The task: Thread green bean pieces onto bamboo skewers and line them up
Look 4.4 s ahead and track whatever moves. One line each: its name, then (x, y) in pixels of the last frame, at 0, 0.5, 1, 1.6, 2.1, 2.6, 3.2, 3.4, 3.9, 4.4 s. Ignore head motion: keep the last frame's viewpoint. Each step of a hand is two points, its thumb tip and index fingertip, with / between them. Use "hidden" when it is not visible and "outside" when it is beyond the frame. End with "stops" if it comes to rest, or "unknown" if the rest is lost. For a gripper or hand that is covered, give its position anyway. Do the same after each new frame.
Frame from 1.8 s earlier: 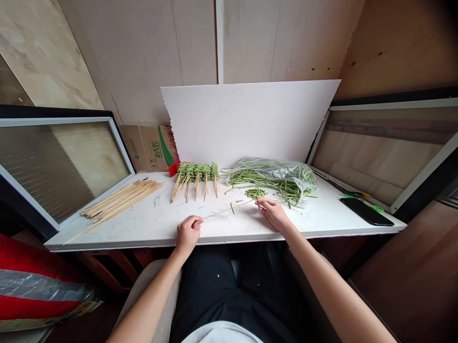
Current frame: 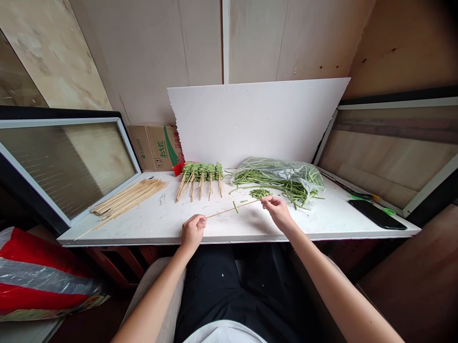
short green bean piece: (262, 200) (259, 200) (244, 207) (240, 206) stops
left hand: (197, 225)/(206, 221) (200, 222)/(207, 221) (200, 223)/(207, 223) (203, 220)/(208, 220) stops
right hand: (261, 199)/(263, 204) (257, 199)/(260, 204) (244, 206)/(248, 212) (243, 208)/(242, 209) (246, 207)/(243, 206) unknown

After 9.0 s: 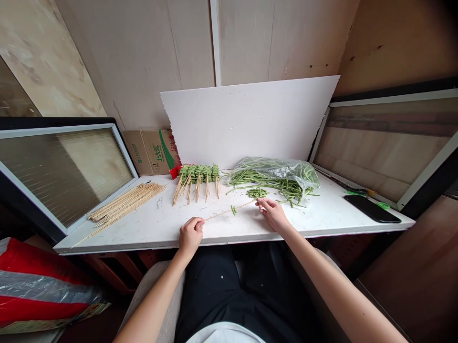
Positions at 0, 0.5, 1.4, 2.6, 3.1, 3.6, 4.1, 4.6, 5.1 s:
bamboo skewer: (227, 212) (226, 212) (225, 211) (227, 213) (229, 213) (228, 214) (214, 216) (215, 221) (215, 227)
short green bean piece: (233, 210) (232, 210) (229, 210) (231, 211) (233, 210) (234, 211) (219, 212) (219, 219) (218, 226)
short green bean piece: (235, 209) (234, 209) (232, 208) (234, 210) (235, 209) (236, 210) (221, 213) (221, 220) (220, 227)
short green bean piece: (258, 201) (256, 202) (254, 201) (242, 208) (238, 209) (239, 210) (223, 212) (223, 220) (222, 227)
left hand: (197, 224)/(204, 223) (195, 226)/(203, 224) (194, 227)/(203, 224) (195, 227)/(204, 224) (197, 226)/(206, 224) (197, 226)/(206, 224) (189, 224)/(191, 222) unknown
right hand: (259, 199)/(257, 202) (256, 199)/(254, 202) (256, 200)/(253, 201) (241, 207)/(242, 212) (239, 210)/(239, 213) (239, 213)/(239, 211) (238, 212)/(237, 208) (242, 212)/(238, 211) (249, 204)/(242, 212)

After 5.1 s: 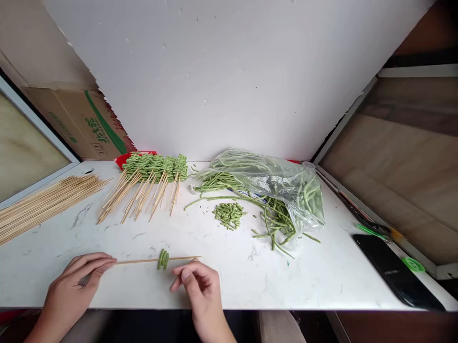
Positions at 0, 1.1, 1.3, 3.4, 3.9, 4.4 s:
short green bean piece: (167, 259) (160, 264) (159, 264) (153, 266) (154, 264) (155, 262)
right hand: (183, 270)/(171, 279) (254, 183)/(246, 166) (242, 176)/(239, 174) (242, 172)/(243, 174) unknown

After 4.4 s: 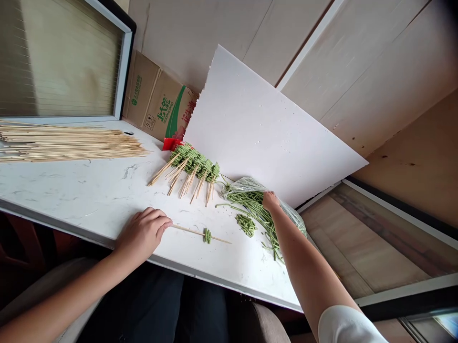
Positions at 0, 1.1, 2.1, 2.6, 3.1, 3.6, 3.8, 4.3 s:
bamboo skewer: (200, 233) (194, 226) (180, 215) stops
short green bean piece: (205, 234) (201, 228) (192, 218) stops
short green bean piece: (207, 235) (203, 229) (195, 219) stops
short green bean piece: (210, 236) (205, 230) (200, 224) (198, 220) stops
long green bean: hidden (254, 172) (176, 239) (170, 250) (186, 250) (178, 233) (171, 220) (176, 216)
left hand: (168, 222)/(171, 226) (163, 218)/(165, 222) (231, 240)/(237, 249) (223, 252)/(226, 262) (223, 270)/(226, 288) (212, 247)/(219, 261) (206, 239)/(213, 249) (210, 239)/(217, 245)
right hand: (265, 199)/(263, 194) (273, 160)/(273, 161) (225, 242)/(227, 233) (238, 272)/(235, 266) (240, 275)/(237, 283) (251, 260)/(249, 253) (259, 253)/(259, 248) (257, 226)/(256, 227)

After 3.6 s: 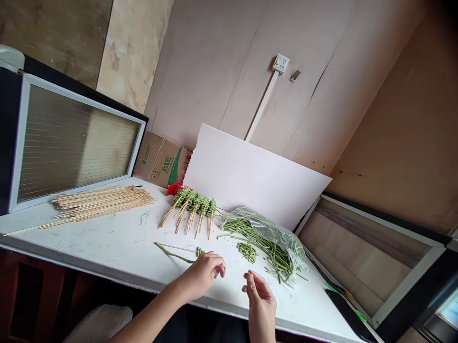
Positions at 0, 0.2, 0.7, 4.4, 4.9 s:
long green bean: (188, 261) (181, 253) (184, 250) (215, 271) (219, 274)
left hand: (216, 269)/(222, 280) (211, 266)/(217, 275) (214, 267)/(220, 271) unknown
right hand: (248, 276)/(248, 273) (256, 272)/(259, 270) (255, 251)/(255, 252) (231, 278)/(224, 283) (236, 279)/(228, 280)

